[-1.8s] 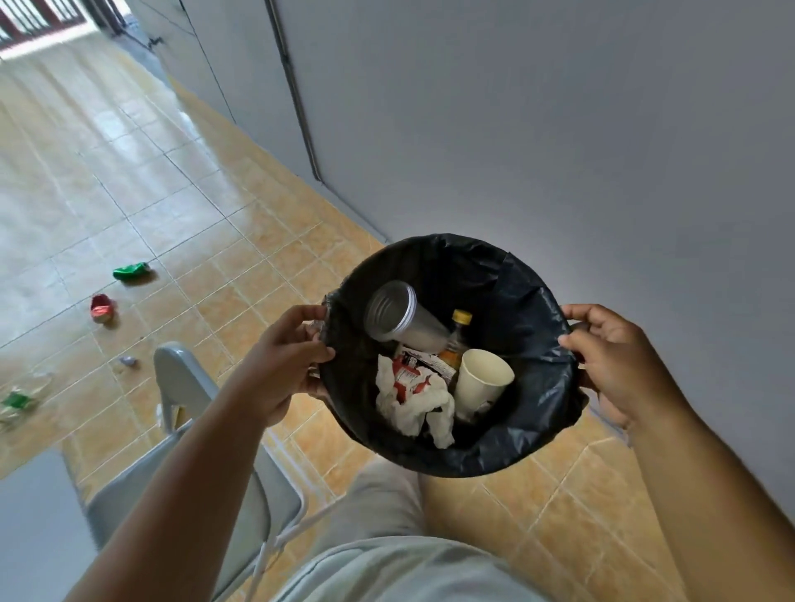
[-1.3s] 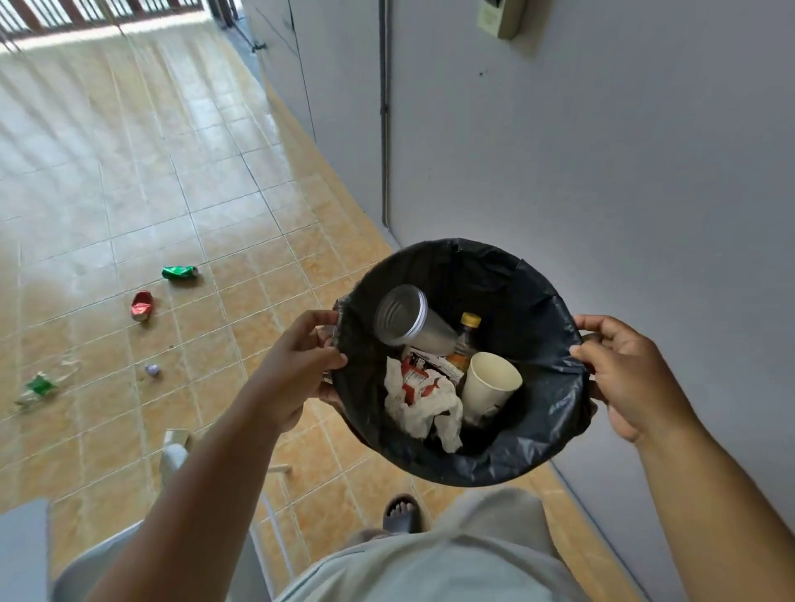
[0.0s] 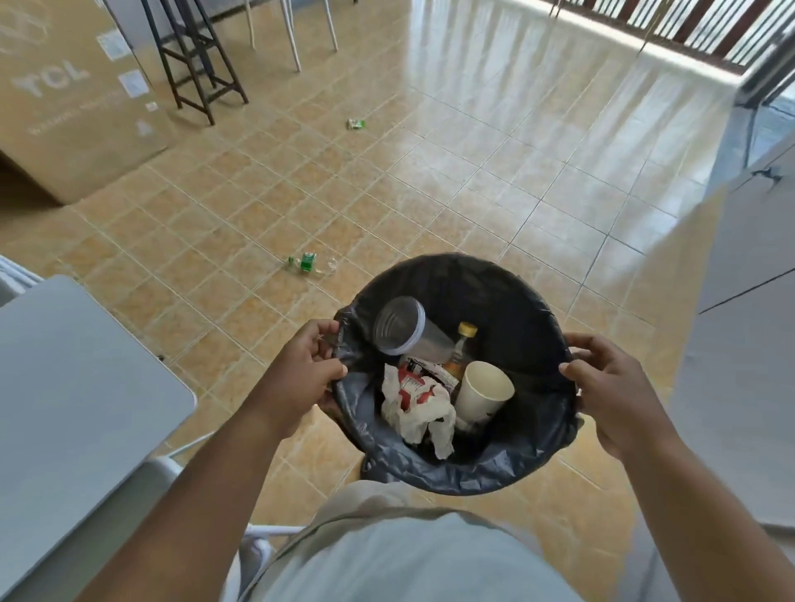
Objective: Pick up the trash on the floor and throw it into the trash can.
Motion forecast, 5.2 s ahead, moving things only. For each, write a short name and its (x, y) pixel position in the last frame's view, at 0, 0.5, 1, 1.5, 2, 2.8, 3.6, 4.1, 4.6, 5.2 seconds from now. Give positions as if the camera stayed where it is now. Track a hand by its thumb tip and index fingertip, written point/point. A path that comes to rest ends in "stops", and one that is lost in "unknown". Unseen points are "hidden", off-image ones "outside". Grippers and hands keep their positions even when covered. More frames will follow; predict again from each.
trash can with black liner: (455, 372) (334, 253) (319, 249) (289, 296) (271, 309) stops
crumpled paper ball: (354, 331) (354, 331) (354, 331) (354, 331) (354, 331) (354, 331) (354, 331) (323, 302) (271, 286) (280, 306)
left hand: (340, 367)/(349, 333) (250, 298)/(242, 267) (276, 304)/(251, 282) (268, 331)/(253, 326) (240, 340)/(227, 332) (274, 320)/(256, 310) (310, 328)/(290, 309) stops
right hand: (565, 359)/(553, 339) (424, 227)/(405, 213) (367, 223)/(347, 211) (320, 273)/(306, 267) (294, 281)/(284, 279) (292, 279)/(285, 271) (346, 330)/(340, 328) (322, 304)/(323, 305) (280, 287)/(272, 278) (302, 319)/(285, 306)

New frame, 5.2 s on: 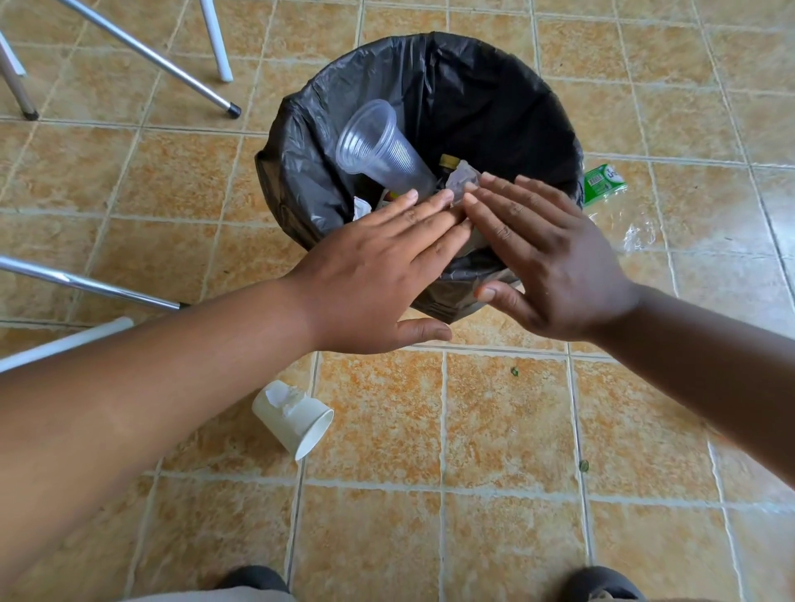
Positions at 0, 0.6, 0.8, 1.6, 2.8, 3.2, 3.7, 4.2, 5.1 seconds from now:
dented white paper cup: (293, 418) (293, 418) (299, 430) (378, 148) outside stops
clear plastic bottle with green label: (614, 202) (614, 202) (614, 202) (614, 202) hidden hidden hidden outside outside
left hand: (459, 322)/(458, 211) (363, 438)/(366, 384) (280, 470)/(322, 395) (367, 191)/(344, 84) (554, 233)/(560, 172) (579, 222)/(593, 157) (576, 222)/(587, 158) (578, 223)/(592, 155) (589, 225)/(604, 174)
right hand: (471, 278)/(472, 192) (468, 270)/(475, 189) (470, 269)/(473, 190) (477, 274)/(487, 171) (589, 230)/(598, 170) (753, 143)/(743, 96) (611, 249)/(634, 215) outside (647, 223)/(633, 194)

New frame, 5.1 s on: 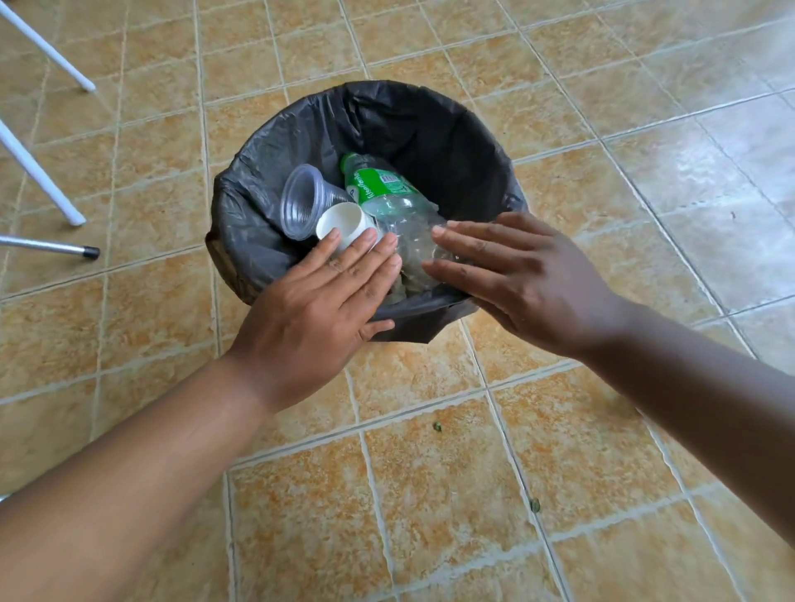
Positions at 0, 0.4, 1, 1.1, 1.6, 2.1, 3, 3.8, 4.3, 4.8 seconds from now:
red Coca-Cola can: (669, 402) (669, 402) (669, 402) (669, 402) (677, 412) outside (780, 246) stops
green Sprite can: hidden outside outside outside outside outside outside outside outside (696, 206)
left hand: (390, 303)/(389, 246) (551, 322)/(560, 259) (671, 329)/(692, 264) (672, 327)/(692, 264) (665, 326)/(689, 260) (656, 323)/(688, 261) (666, 327)/(684, 259) (667, 329)/(684, 259) (655, 322)/(690, 257) (668, 321)/(687, 244)
right hand: (453, 277)/(431, 252) (624, 310)/(602, 275) outside outside (736, 414)/(733, 400) outside outside outside outside (741, 207)/(693, 236)

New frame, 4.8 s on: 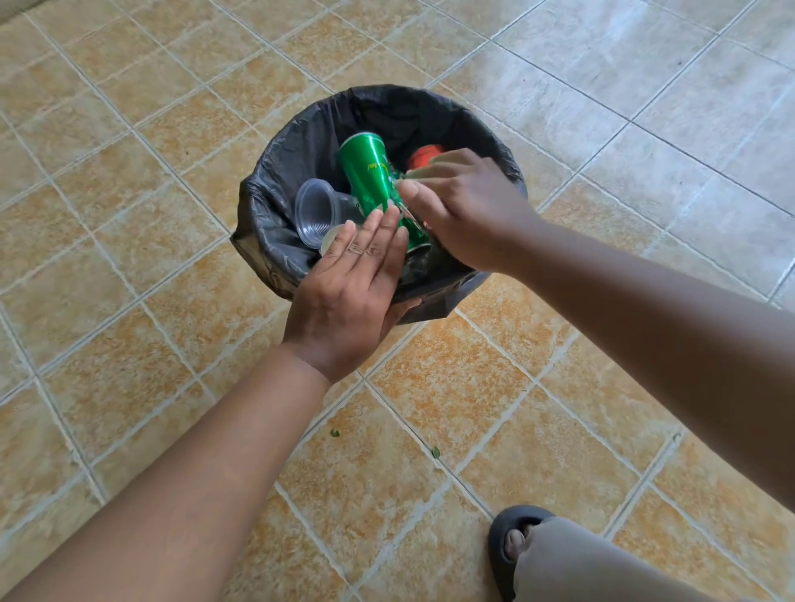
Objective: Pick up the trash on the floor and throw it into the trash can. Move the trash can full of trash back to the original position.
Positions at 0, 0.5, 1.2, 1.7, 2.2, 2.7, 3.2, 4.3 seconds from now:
trash can with black liner: (379, 202) (379, 202) (380, 202) (222, 322) hidden hidden hidden hidden
left hand: (408, 282)/(391, 220) (421, 305)/(399, 228) (263, 225)/(255, 216) outside unknown
right hand: (403, 183)/(408, 206) (501, 181)/(501, 140) (498, 179)/(482, 159) (486, 239)/(439, 168) unknown

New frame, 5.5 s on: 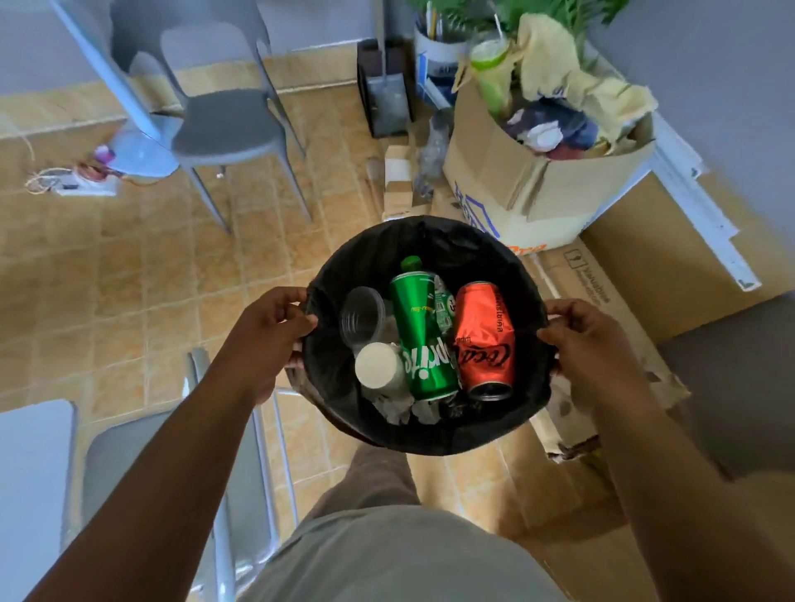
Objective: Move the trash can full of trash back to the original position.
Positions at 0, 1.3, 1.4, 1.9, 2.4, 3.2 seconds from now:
trash can with black liner: (425, 335) (136, 73) (101, 86) outside outside (54, 358)
left hand: (312, 318)/(319, 301) (67, 126)/(54, 105) (35, 141)/(23, 123) outside outside (74, 396)/(58, 401)
right hand: (544, 339)/(533, 313) (187, 29)/(169, 20) (152, 41)/(131, 32) outside outside (58, 319)/(43, 324)

